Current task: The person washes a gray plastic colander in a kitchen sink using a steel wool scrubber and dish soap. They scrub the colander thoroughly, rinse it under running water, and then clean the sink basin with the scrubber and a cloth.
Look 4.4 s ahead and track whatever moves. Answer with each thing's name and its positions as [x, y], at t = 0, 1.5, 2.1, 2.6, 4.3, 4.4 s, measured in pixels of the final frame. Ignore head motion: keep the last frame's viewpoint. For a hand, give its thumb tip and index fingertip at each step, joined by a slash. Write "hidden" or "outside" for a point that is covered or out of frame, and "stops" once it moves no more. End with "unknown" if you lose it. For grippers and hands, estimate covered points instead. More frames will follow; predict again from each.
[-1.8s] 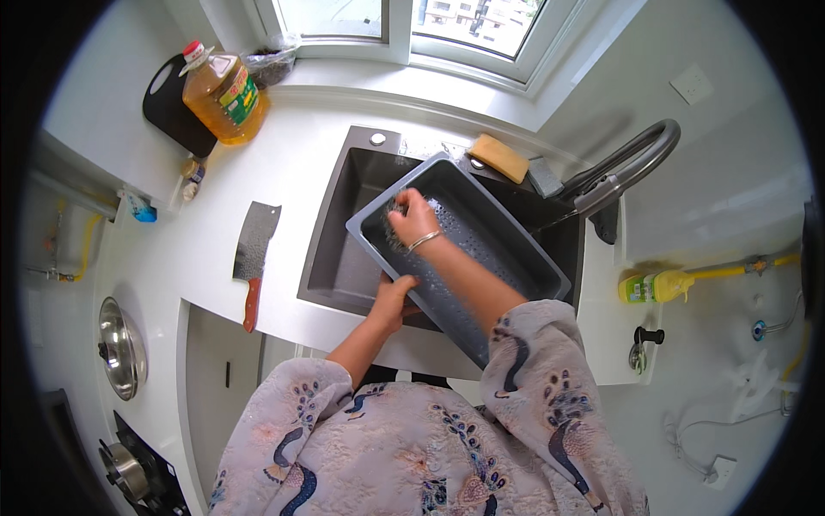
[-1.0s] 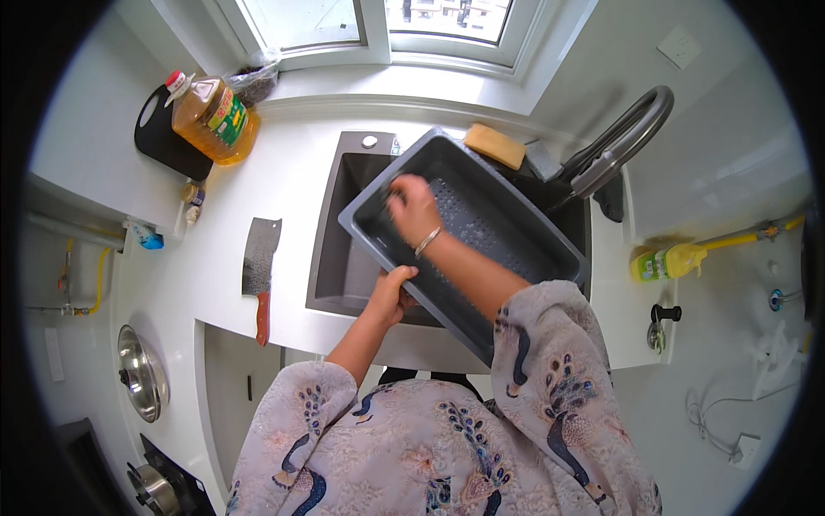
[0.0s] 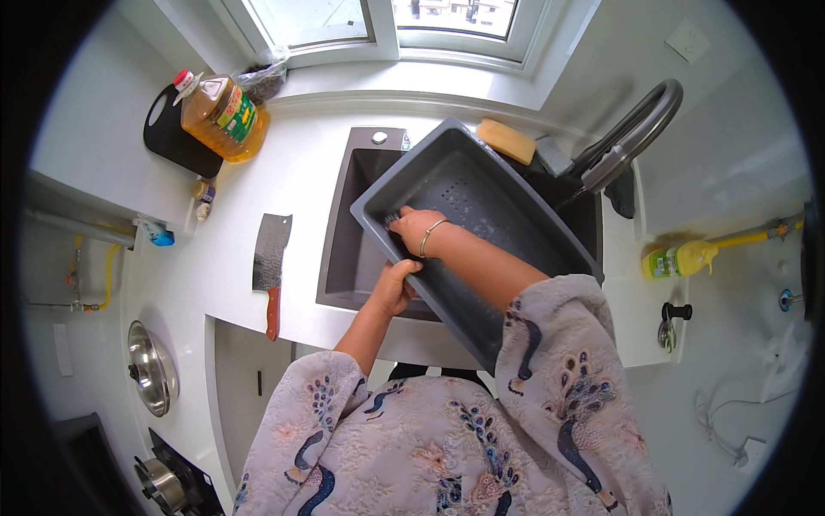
gray plastic colander: [472, 239] [446, 251] [435, 259] [434, 243] [438, 232] [439, 231]
steel wool scrubber: [393, 219] hidden hidden [400, 252] [447, 161] [448, 162]
left hand: [416, 265]/[419, 252] [413, 276]/[398, 261] [396, 263]/[385, 247] [372, 227]/[390, 226] [396, 227]/[391, 216] [395, 226]/[388, 214]
right hand: [408, 236]/[396, 229] [447, 216]/[452, 209] [468, 237]/[471, 235] [412, 256]/[404, 249] [440, 182]/[436, 172] [451, 178]/[448, 168]

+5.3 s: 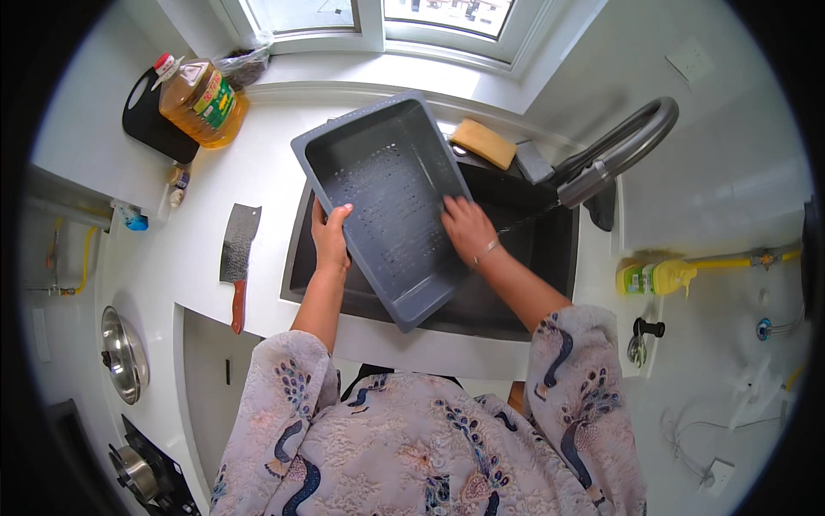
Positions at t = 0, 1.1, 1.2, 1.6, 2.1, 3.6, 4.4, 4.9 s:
gray plastic colander: [388, 208] [395, 174] [392, 174] [385, 167] [375, 172] [443, 250] [437, 254] [420, 234]
steel wool scrubber: hidden [397, 276] [401, 279] [398, 254] [391, 259] hidden hidden [510, 271]
left hand: [349, 209]/[338, 190] [337, 202]/[346, 190] [336, 202]/[346, 189] [329, 209]/[328, 193] [321, 210]/[316, 196] [371, 229]/[392, 237] [451, 288]/[446, 279] [374, 204]/[377, 209]
right hand: [451, 228]/[449, 220] [409, 287]/[398, 275] [411, 293]/[398, 281] [401, 279]/[399, 255] [406, 281]/[393, 267] [520, 268]/[504, 261] [500, 261]/[485, 264] [519, 260]/[509, 259]

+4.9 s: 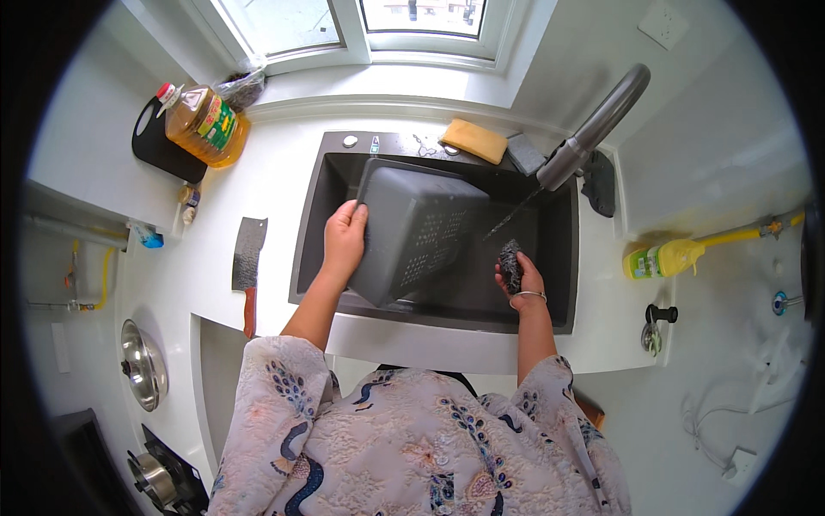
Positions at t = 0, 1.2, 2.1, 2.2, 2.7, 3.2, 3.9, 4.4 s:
gray plastic colander: [412, 232] [420, 255] [423, 258] [419, 259] [428, 259] [432, 251] [430, 254] [424, 257]
steel wool scrubber: [511, 264] [471, 210] [493, 219] [485, 219] [439, 232] [382, 196] [466, 241] [472, 253]
left hand: [365, 206]/[370, 212] [361, 243]/[370, 251] [358, 241]/[366, 249] [359, 242]/[367, 249] [362, 244]/[371, 250] [366, 233]/[375, 240] [363, 237]/[373, 244] [360, 252]/[370, 257]
right hand: [519, 253]/[509, 253] [471, 216]/[468, 211] [489, 217]/[489, 216] [487, 221]/[487, 220] [438, 239]/[437, 231] [384, 217]/[382, 204] [464, 252]/[462, 241] [475, 260]/[472, 254]

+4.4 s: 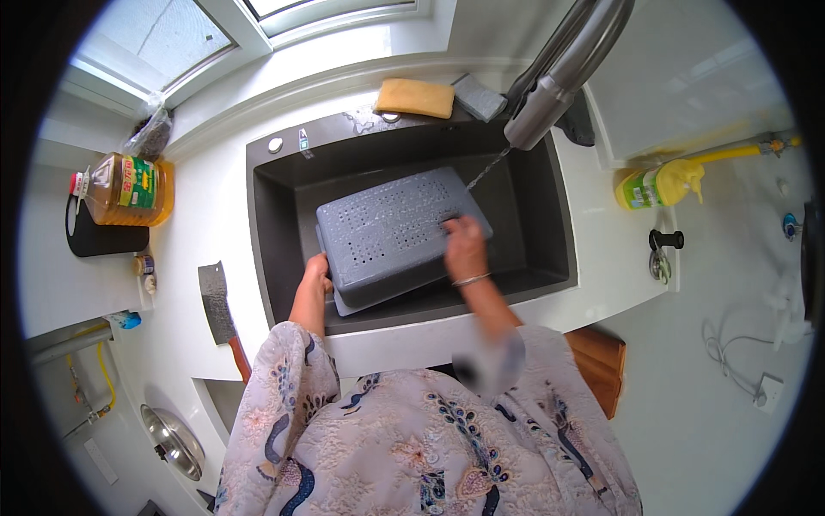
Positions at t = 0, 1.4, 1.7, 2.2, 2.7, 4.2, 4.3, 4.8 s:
gray plastic colander: [400, 236] [416, 216] [413, 221] [405, 227] [426, 238] [430, 248] [424, 235] [415, 222]
steel wool scrubber: [450, 224] [509, 168] [507, 176] [424, 180] [403, 187] [516, 201] [495, 193] [474, 155]
left hand: [331, 251]/[344, 252] [325, 214]/[337, 222] [320, 222]/[329, 234] [315, 236]/[325, 242] [333, 229]/[336, 246] [354, 281]/[359, 275] [352, 269]/[355, 268] [368, 223]/[364, 219]
right hand: [454, 232]/[450, 226] [512, 171]/[511, 169] [512, 180]/[513, 175] [432, 199]/[428, 187] [409, 203]/[406, 197] [517, 202]/[516, 201] [498, 195]/[496, 193] [474, 169]/[473, 162]

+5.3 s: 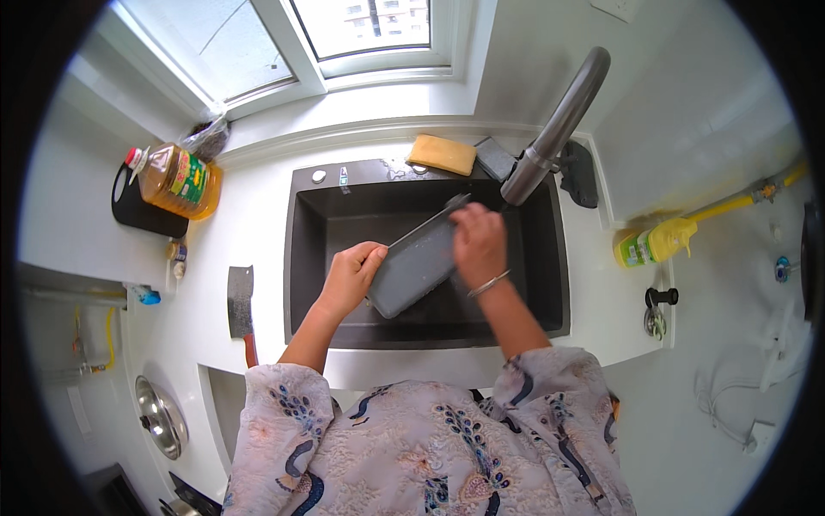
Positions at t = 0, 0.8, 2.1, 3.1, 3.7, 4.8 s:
gray plastic colander: [419, 262] [413, 277] [390, 253] [415, 271] [439, 283] [432, 279]
steel wool scrubber: [459, 206] [459, 211] [509, 265] [491, 255] [497, 251] [458, 249]
left hand: [384, 250]/[384, 250] [366, 281]/[378, 281] [389, 271]/[386, 269] [370, 245]/[359, 260] [432, 267]/[427, 265] [388, 283]/[376, 288]
right hand: [462, 225]/[458, 217] [459, 226]/[462, 210] [509, 263]/[518, 252] [487, 257]/[490, 251] [494, 255]/[503, 242] [462, 255]/[457, 250]

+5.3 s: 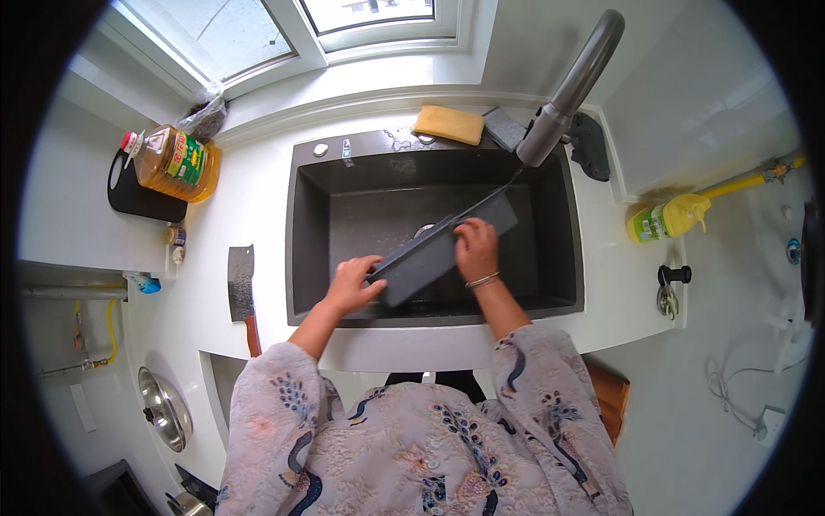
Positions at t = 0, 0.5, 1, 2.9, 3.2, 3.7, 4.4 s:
gray plastic colander: [438, 253] [442, 234] [426, 246] [448, 232] [423, 249] [392, 280] [417, 233]
steel wool scrubber: [460, 226] [491, 197] [494, 198] [507, 178] [481, 194] [474, 219] [469, 173]
left hand: [383, 277]/[382, 264] [382, 248]/[378, 258] [385, 210]/[378, 225] [419, 213]/[410, 217] [395, 240]/[390, 237] [357, 291]/[349, 287] [362, 213]/[376, 229]
right hand: [462, 238]/[460, 231] [488, 206]/[489, 194] [495, 205]/[491, 198] [513, 186]/[515, 181] [482, 201]/[480, 196] [476, 227]/[479, 217] [468, 186]/[462, 180]

